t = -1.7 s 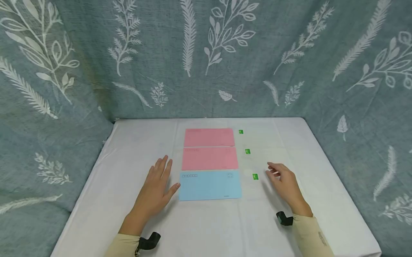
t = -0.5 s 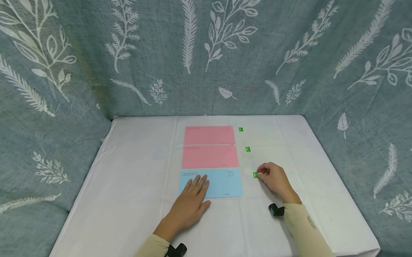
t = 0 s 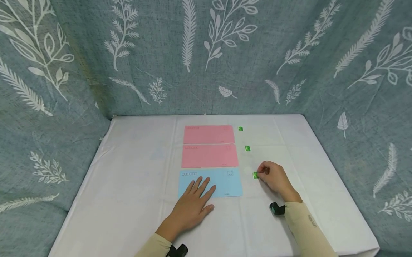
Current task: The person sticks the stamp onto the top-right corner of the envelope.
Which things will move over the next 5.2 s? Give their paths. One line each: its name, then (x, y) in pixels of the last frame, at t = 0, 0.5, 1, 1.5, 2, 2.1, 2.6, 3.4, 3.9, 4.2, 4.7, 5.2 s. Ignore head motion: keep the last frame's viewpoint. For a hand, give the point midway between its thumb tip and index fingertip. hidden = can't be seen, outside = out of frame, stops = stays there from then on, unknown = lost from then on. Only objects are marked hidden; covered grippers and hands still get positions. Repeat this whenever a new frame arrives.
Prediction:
small green postage stamp: (256, 175) (256, 176) (256, 175) (245, 172) (235, 171) (233, 172) (228, 172) stops
right hand: (249, 172) (248, 172) (248, 170) (238, 167) (228, 166) (226, 166) (220, 166) (219, 167) stops

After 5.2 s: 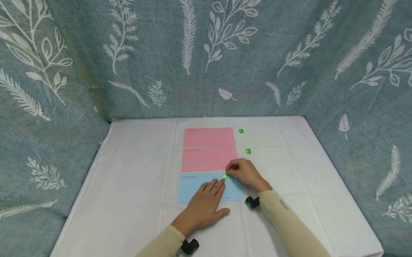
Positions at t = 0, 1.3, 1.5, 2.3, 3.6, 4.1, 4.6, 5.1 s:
right hand: (218, 171) (219, 172) (218, 171) (219, 172) (220, 172) (220, 171) (222, 164) (242, 144)

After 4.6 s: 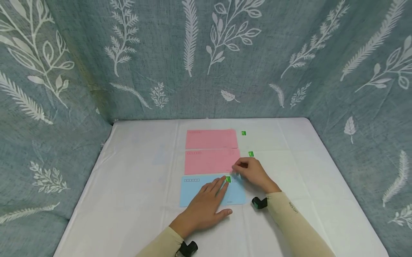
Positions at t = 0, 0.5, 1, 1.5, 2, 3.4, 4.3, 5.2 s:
small green postage stamp: (251, 153) (251, 153) (251, 153) (251, 154) (251, 154) (241, 153) (227, 153) (226, 154)
left hand: (221, 193) (213, 170) (214, 168) unknown
right hand: (225, 166) (245, 146) (244, 149) (243, 151) (243, 152) (234, 148) (221, 148) (219, 149)

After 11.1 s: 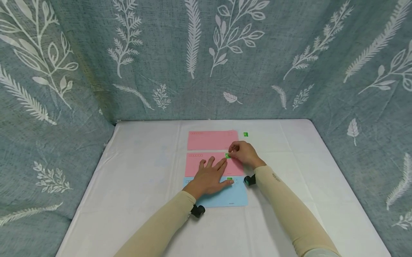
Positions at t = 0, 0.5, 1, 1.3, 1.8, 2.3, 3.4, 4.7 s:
right hand: (221, 152) (221, 152) (222, 152) (222, 152) (222, 152) (222, 152) (235, 134) (238, 134)

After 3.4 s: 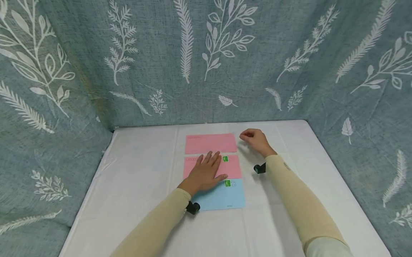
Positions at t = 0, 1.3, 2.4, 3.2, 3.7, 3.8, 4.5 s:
small green postage stamp: hidden (242, 137) (242, 137) (227, 137) (224, 138) stops
left hand: (216, 164) (216, 152) unknown
right hand: (231, 136) (235, 137) (235, 134) (221, 133) (218, 134) stops

